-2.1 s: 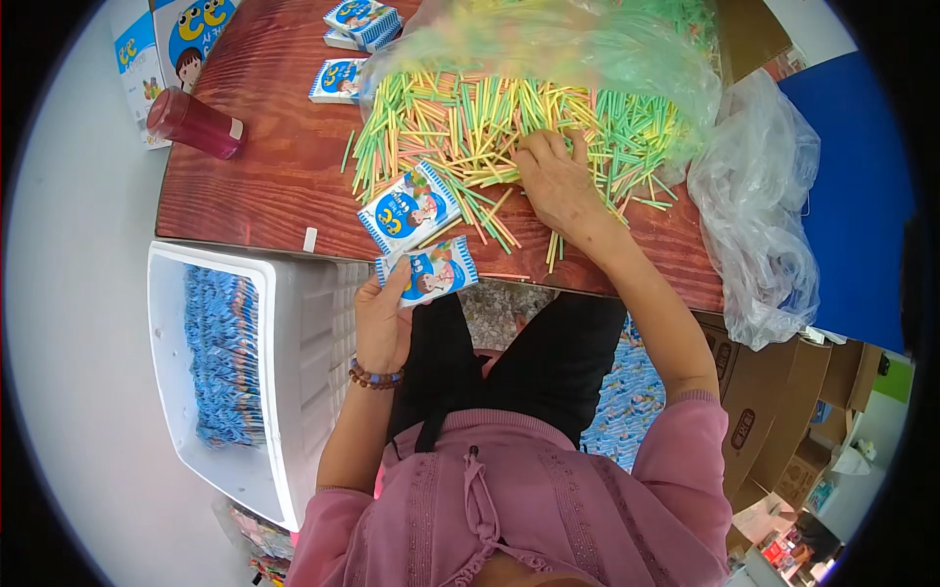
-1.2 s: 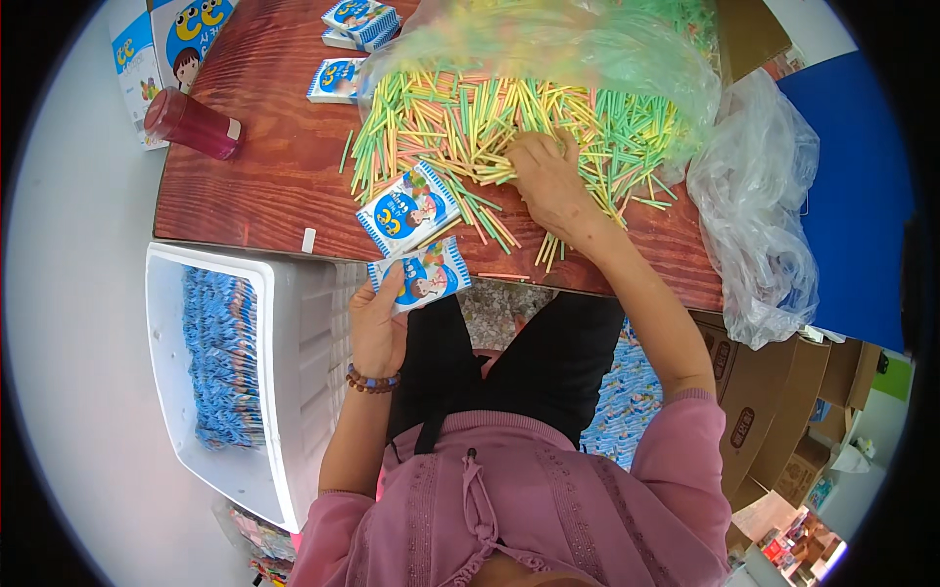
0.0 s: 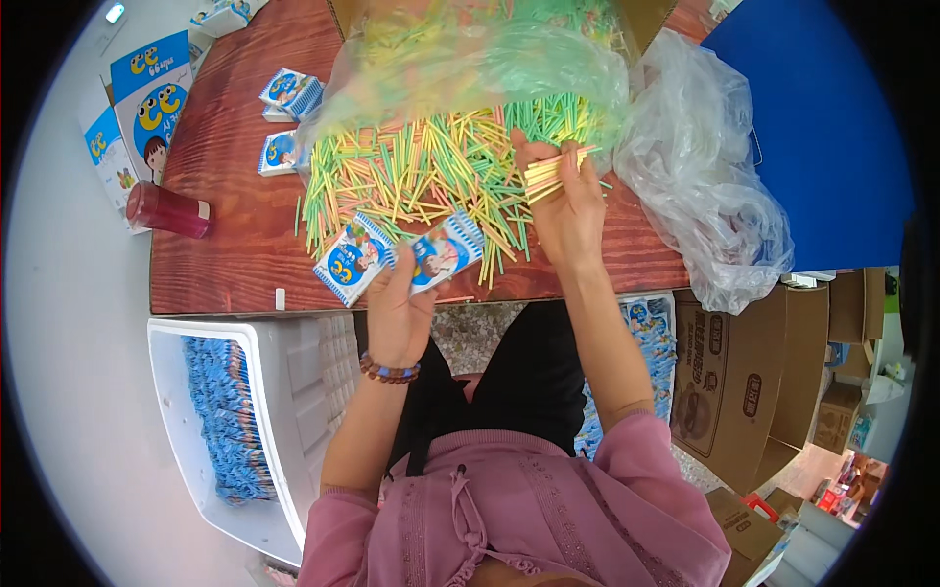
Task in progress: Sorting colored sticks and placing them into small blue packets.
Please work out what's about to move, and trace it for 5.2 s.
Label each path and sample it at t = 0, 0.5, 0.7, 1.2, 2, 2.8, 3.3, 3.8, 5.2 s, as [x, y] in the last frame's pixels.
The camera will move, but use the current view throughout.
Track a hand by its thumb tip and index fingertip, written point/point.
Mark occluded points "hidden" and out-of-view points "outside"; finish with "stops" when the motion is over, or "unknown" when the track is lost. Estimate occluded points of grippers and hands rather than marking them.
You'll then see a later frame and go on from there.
small blue and white packet: [444, 251] [453, 238] [454, 236] [441, 230] [406, 227] [279, 185] stops
small blue and white packet: [354, 258] [354, 258] [354, 258] [354, 258] [354, 258] [354, 258] [357, 260] [347, 252] [393, 281]
bunch of mostly yellow sticks: [554, 175] [522, 198] [508, 209] hidden hidden hidden hidden hidden hidden
left hand: [399, 249]/[420, 242] [419, 231]/[445, 229] [420, 232]/[447, 227] [412, 223]/[435, 206] [408, 235]/[405, 215] [309, 223]/[299, 217] [341, 268]/[319, 256] [337, 261]/[321, 260] [375, 277]/[378, 266]
right hand: [570, 153]/[555, 148] [550, 181]/[532, 173] [531, 200]/[519, 191] [484, 208]/[467, 158] [446, 206]/[439, 209] [458, 242]/[448, 239] [377, 240]/[367, 212] [365, 215]/[364, 208] [424, 264]/[447, 272]

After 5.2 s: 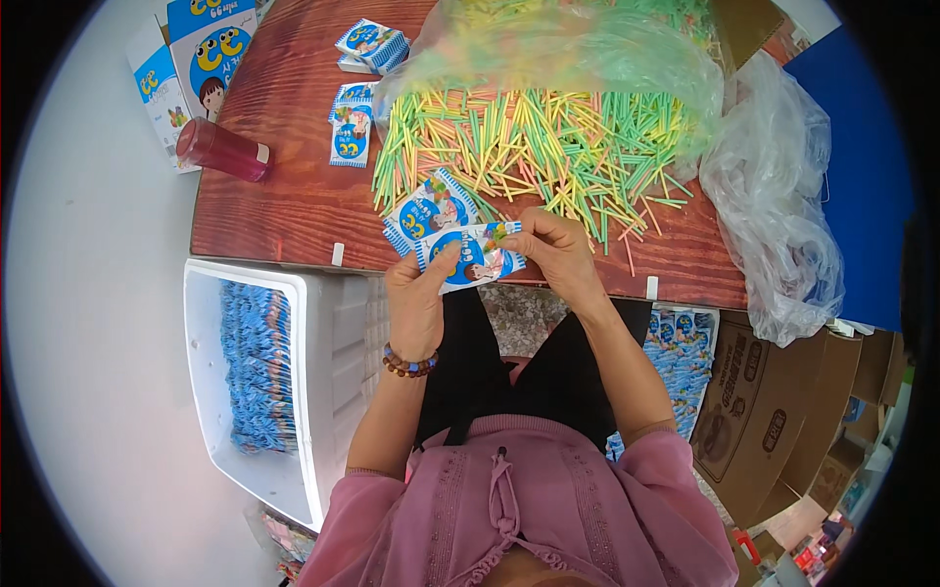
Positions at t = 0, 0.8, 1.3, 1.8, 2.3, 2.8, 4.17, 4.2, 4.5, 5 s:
small blue and white packet: [470, 254] [480, 262] [451, 259] [437, 256] [439, 255] [440, 254] [458, 244] [462, 244] [512, 220] [476, 200]
bunch of yellow, green and pink sticks: hidden hidden hidden hidden hidden [582, 131] [581, 165] [590, 162] [613, 161] [597, 148]
left hand: [447, 247]/[452, 236] [444, 248]/[455, 238] [410, 252]/[428, 251] [403, 250]/[425, 253] [406, 250]/[426, 253] [406, 251]/[426, 256] [415, 244]/[434, 245] [420, 241]/[440, 242] [469, 213]/[489, 218] [435, 205]/[453, 201]
right hand: [503, 241]/[523, 253] [498, 293]/[480, 275] [577, 241]/[578, 226] [541, 158]/[567, 145] [549, 152]/[561, 144] [571, 136]/[570, 140] [566, 172]/[561, 167] [567, 170]/[563, 166] [628, 147]/[612, 137] [599, 131]/[586, 125]

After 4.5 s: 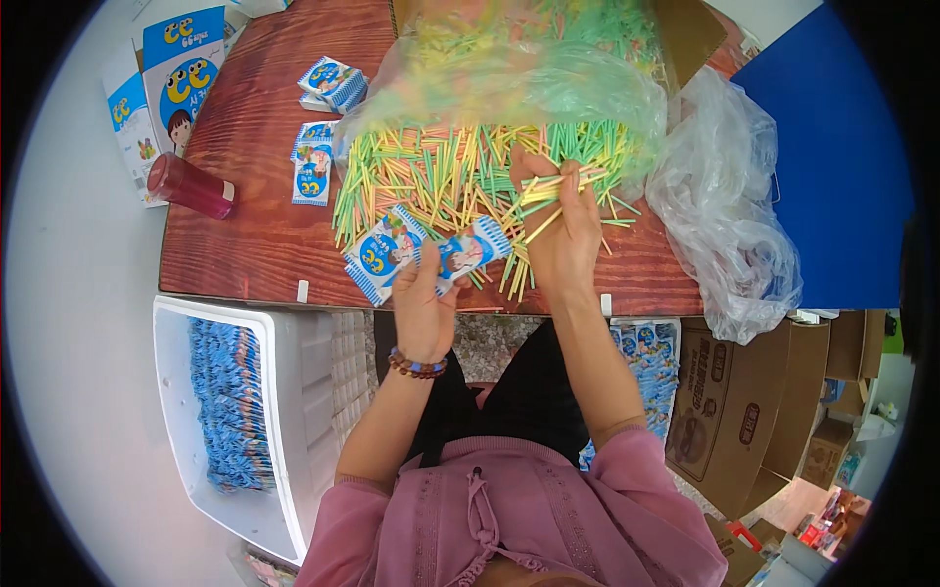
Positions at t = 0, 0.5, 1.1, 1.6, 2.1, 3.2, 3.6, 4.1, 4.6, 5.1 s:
small blue and white packet: [466, 251] [431, 234] [460, 246] [458, 249] [463, 254] [461, 242] [462, 243] [463, 244] [465, 229] [458, 255]
bunch of yellow, green and pink sticks: [558, 188] [543, 177] [535, 200] [526, 232] [519, 237] [512, 203] [507, 220] hidden hidden hidden
left hand: [425, 247]/[445, 250] [393, 240]/[410, 235] [422, 247]/[438, 242] [420, 248]/[437, 243] [424, 249]/[438, 241] [431, 240]/[445, 234] [431, 240]/[446, 234] [429, 241]/[443, 228] [424, 236]/[448, 215] [455, 255]/[442, 217]
right hand: [572, 174]/[556, 166] [544, 161]/[532, 155] [548, 190]/[533, 179] [527, 221]/[523, 219] [515, 226]/[507, 220] [547, 173]/[508, 156] [533, 197]/[495, 184] [491, 208]/[460, 182] [498, 227]/[493, 221] [484, 233]/[483, 234]

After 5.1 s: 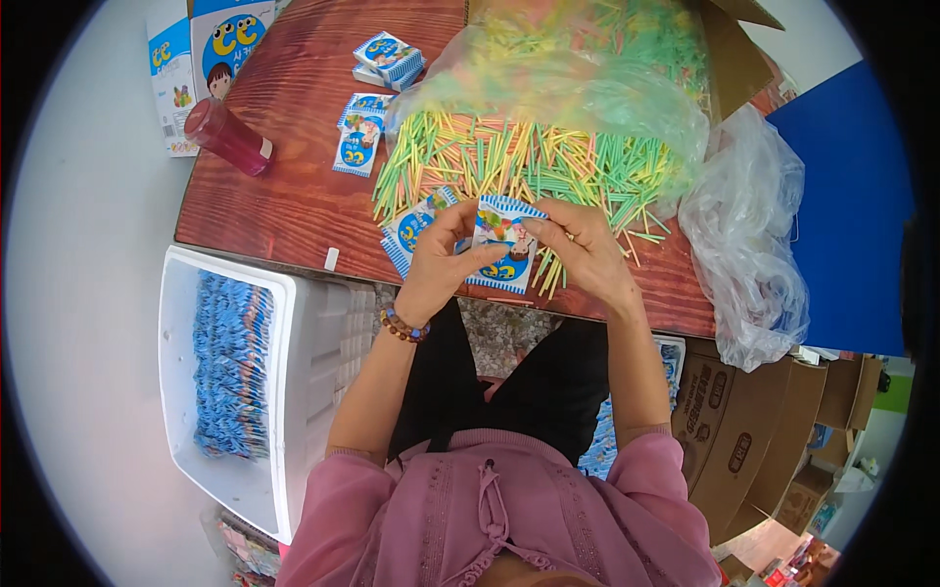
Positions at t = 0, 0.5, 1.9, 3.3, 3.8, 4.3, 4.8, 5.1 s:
small blue and white packet: [504, 244] [349, 173] [356, 153] stops
small blue and white packet: [419, 229] [419, 229] [447, 242] [444, 273] stops
left hand: [498, 244]/[489, 206] [343, 166]/[345, 163] [431, 240]/[429, 229] [411, 259]/[425, 255] [412, 264]/[421, 255] stops
right hand: [531, 226]/[529, 228] [498, 244]/[493, 242] [490, 234]/[489, 232] [545, 270]/[554, 259] [557, 233]/[564, 221] [553, 265]/[562, 248] [557, 217]/[562, 181] [555, 201]/[555, 179]

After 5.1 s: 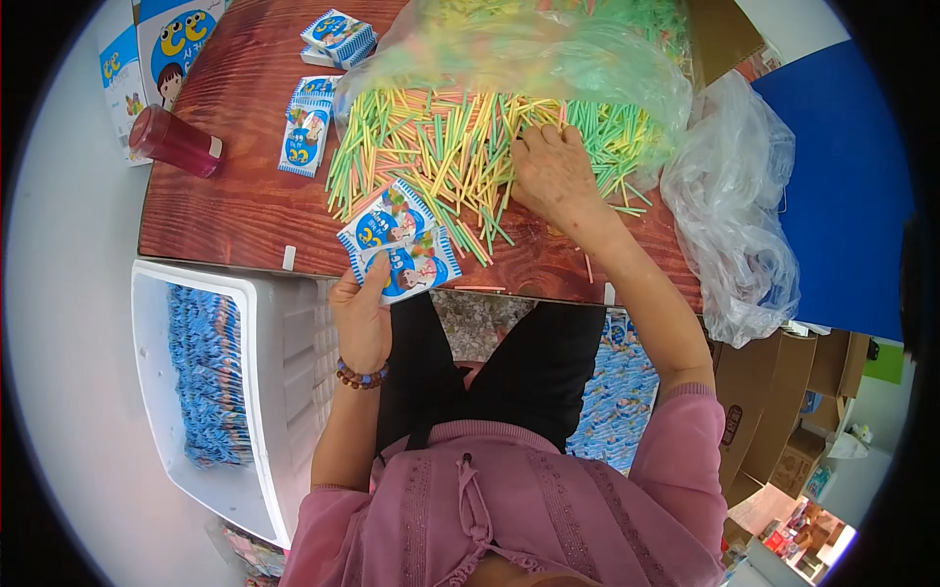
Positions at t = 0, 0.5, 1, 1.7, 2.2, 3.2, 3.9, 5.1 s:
small blue and white packet: [414, 266] [415, 267] [416, 266] [414, 269] [415, 269] [466, 223] [465, 225] [449, 215]
bunch of mostly green sticks: hidden [514, 152] [521, 146] [533, 174] [540, 173] [572, 182] [541, 203] hidden
left hand: [376, 261]/[385, 251] [379, 259]/[386, 249] [382, 260]/[389, 249] [380, 261]/[385, 249] [378, 260]/[387, 250] [421, 215]/[439, 210] [426, 217]/[446, 203] [417, 211]/[436, 193]
right hand: [525, 176]/[524, 152] [528, 164]/[527, 149] [526, 162]/[529, 135] [518, 186]/[514, 176] [525, 181]/[517, 174] [587, 172]/[576, 156] [523, 202]/[514, 185] [480, 207]/[476, 157]

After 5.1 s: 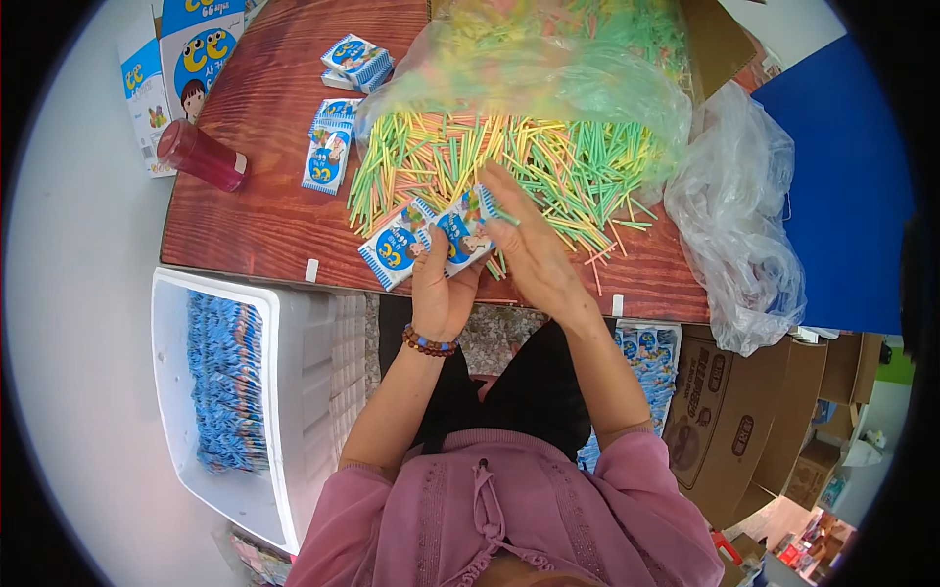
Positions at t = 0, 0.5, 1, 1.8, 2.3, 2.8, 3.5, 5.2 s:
small blue and white packet: [464, 230] [464, 229] [497, 228] [333, 161] [325, 167] stops
small blue and white packet: [399, 244] [399, 244] [399, 244] [399, 244] [399, 245] [402, 239] [412, 262] [391, 273]
left hand: [435, 227]/[452, 210] [437, 226]/[462, 208] [467, 243]/[455, 201] [331, 152]/[313, 147] [382, 248]/[364, 238] [378, 234]/[366, 230] [403, 255]/[403, 246] [367, 265]/[383, 269]
right hand: [493, 222]/[489, 176] [489, 237]/[492, 178] [521, 227]/[515, 227] [477, 252]/[474, 248] [422, 223]/[423, 198] [432, 203]/[428, 198] [449, 246]/[462, 249] [461, 167]/[499, 151]

